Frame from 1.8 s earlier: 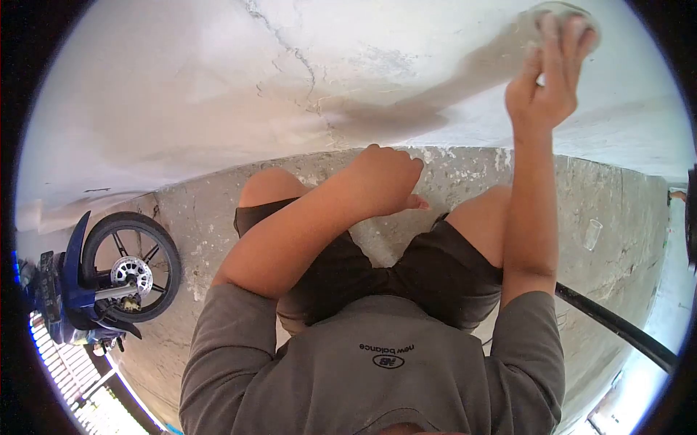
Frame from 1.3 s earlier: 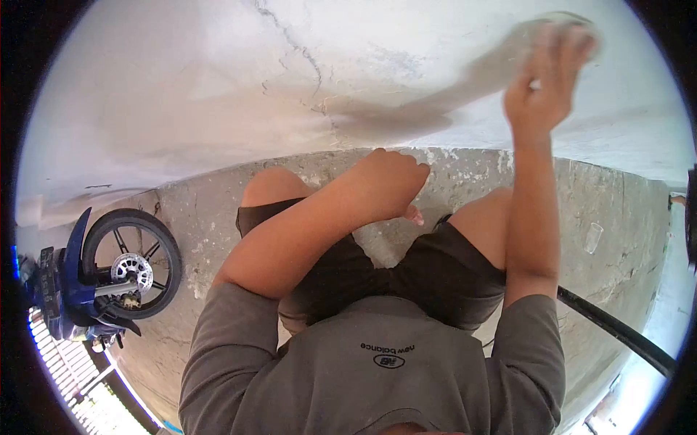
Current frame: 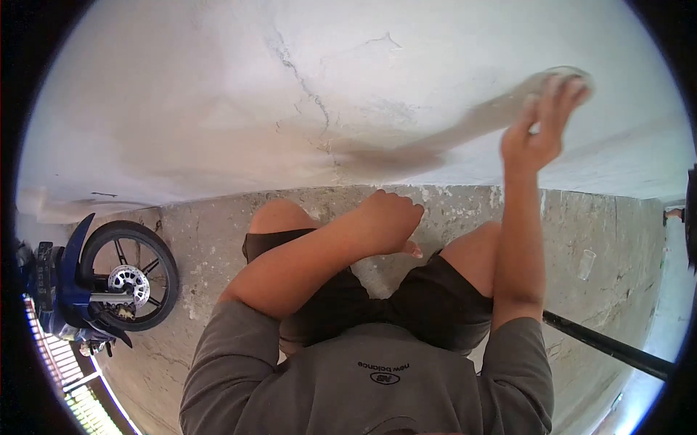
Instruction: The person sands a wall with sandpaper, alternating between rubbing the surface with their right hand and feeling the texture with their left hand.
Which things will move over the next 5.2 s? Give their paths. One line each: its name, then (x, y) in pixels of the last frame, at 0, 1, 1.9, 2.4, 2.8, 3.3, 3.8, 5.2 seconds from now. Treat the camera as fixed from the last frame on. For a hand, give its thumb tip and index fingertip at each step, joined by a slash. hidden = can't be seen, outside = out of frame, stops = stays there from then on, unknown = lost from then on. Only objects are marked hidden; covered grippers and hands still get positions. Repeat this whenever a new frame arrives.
round sandpaper disc: (564, 84) (552, 87) (569, 81) (535, 75) (553, 73) (517, 76) (544, 62) (577, 84)
right hand: (545, 93)/(562, 74) (524, 101)/(535, 76) (531, 90)/(545, 65) (506, 95)/(517, 69) (512, 92)/(522, 66) (481, 99)/(488, 71) (506, 82)/(519, 58) (545, 95)/(559, 73)

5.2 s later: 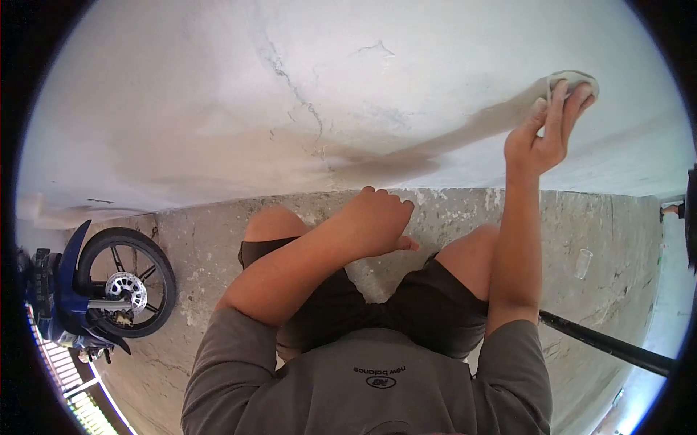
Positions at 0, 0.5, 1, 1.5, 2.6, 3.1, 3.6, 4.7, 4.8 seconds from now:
round sandpaper disc: (572, 87) (554, 92) (597, 128) (563, 98) (591, 115) (598, 131) (595, 136) (594, 124) (586, 108)
left hand: (412, 249)/(394, 217) (414, 252)/(402, 215) (418, 248)/(416, 205) (418, 253)/(414, 211) (412, 254)/(410, 210) (418, 281)/(410, 246) (416, 282)/(407, 250) (415, 274)/(404, 244) (416, 272)/(403, 242)
right hand: (539, 98)/(554, 76) (531, 108)/(543, 84) (581, 126)/(594, 120) (544, 113)/(559, 92) (572, 126)/(586, 115) (582, 129)/(600, 123) (591, 139)/(596, 133) (578, 128)/(588, 113) (569, 121)/(581, 104)

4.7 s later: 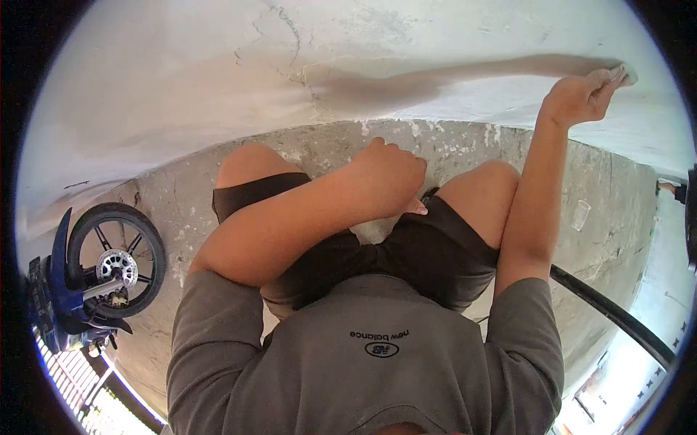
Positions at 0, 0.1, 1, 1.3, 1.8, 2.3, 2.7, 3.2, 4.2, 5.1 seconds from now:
round sandpaper disc: (622, 75) (616, 56) (617, 50) (606, 37) (621, 49) (603, 37) (596, 24) (629, 38) (606, 12) outside
left hand: (417, 213)/(403, 178) (419, 211)/(403, 176) (417, 207)/(401, 172) (418, 207)/(401, 172) (418, 205)/(401, 170) (416, 204)/(403, 168) (416, 205)/(402, 168) (417, 202)/(402, 165) (415, 204)/(397, 167) (415, 198)/(395, 161)
right hand: (606, 74)/(615, 62) (598, 63)/(609, 51) (598, 49)/(611, 39) (579, 39)/(592, 24) (591, 44)/(608, 34) (572, 39)/(586, 23) (567, 32)/(582, 12) (589, 30)/(613, 20) (547, 11)/outside (476, 16)/outside

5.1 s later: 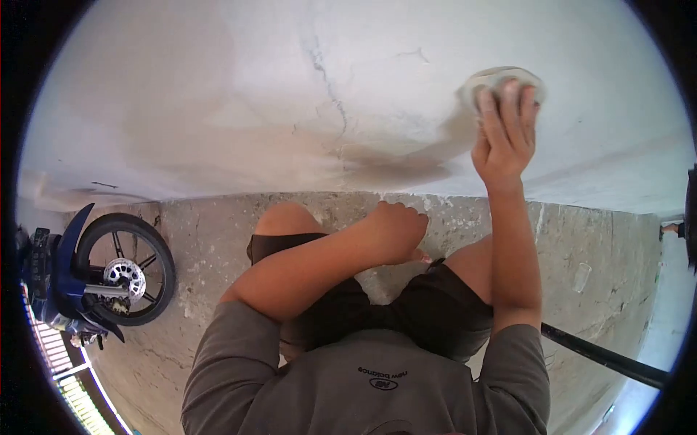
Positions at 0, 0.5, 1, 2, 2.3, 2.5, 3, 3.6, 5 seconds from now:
round sandpaper disc: (503, 89) (481, 55) hidden outside (603, 95) (603, 106) (641, 134) (549, 106) (582, 114)
left hand: (423, 263)/(409, 232) (421, 275)/(406, 240) (404, 287)/(389, 245) (415, 275)/(406, 229) (428, 277)/(425, 225) (439, 275)/(434, 222) (440, 272)/(433, 218) (436, 262)/(423, 208) (425, 275)/(418, 223)
right hand: (479, 115)/(474, 91) (467, 87)/(454, 60) outside (537, 16)/outside (563, 101)/(570, 72) (577, 117)/(593, 93) (631, 132)/(642, 127) (532, 119)/(526, 97) (555, 124)/(572, 104)

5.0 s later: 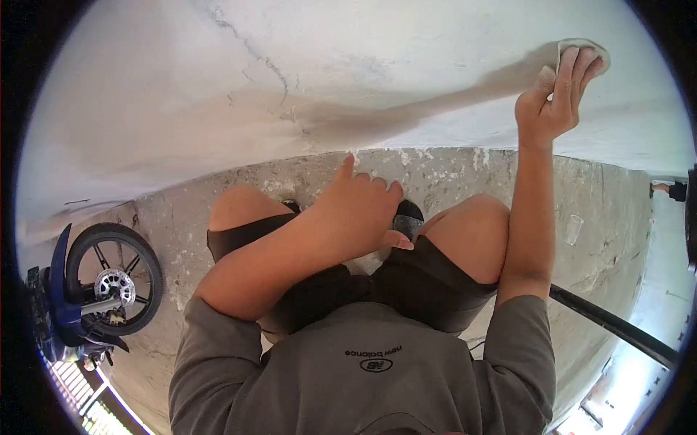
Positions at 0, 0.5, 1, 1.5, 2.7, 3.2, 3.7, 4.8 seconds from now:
round sandpaper disc: (583, 58) (605, 65) (555, 30) (597, 38) (586, 32) (540, 24) (575, 28) (563, 31)
left hand: (402, 245)/(390, 185) (399, 249)/(385, 196) (402, 256)/(391, 202) (400, 251)/(391, 196) (399, 245)/(385, 195) (398, 245)/(379, 206) (399, 249)/(384, 197) (398, 258)/(385, 209)
right hand: (550, 66)/(570, 45) (566, 63)/(589, 46) (532, 49)/(541, 21) (556, 44)/(573, 21) (556, 45)/(556, 37) (529, 44)/(530, 23) (547, 41)/(546, 24) (536, 44)/(542, 16)

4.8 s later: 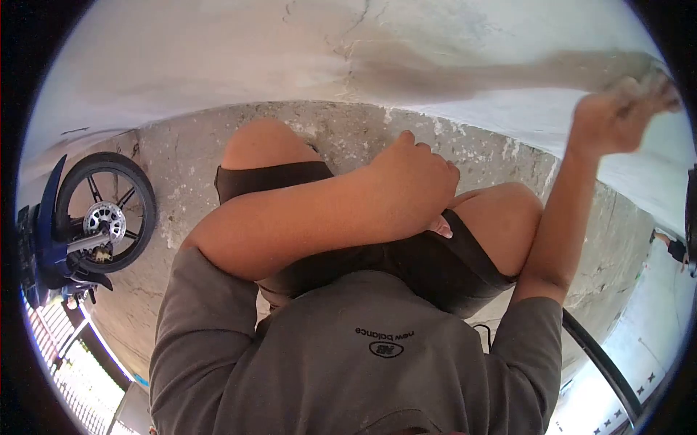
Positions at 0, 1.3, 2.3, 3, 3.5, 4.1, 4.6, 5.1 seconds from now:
round sandpaper disc: (660, 85) (613, 47) (595, 40) (607, 39) hidden hidden (590, 14) hidden
left hand: (438, 236)/(433, 179) (440, 228)/(440, 165) (440, 231)/(439, 167) (442, 226)/(435, 170) (441, 234)/(437, 175) (440, 230)/(442, 165) stops
right hand: (635, 80)/(647, 62) (584, 61)/(594, 31) (553, 53)/(562, 23) (573, 53)/(583, 22) unknown

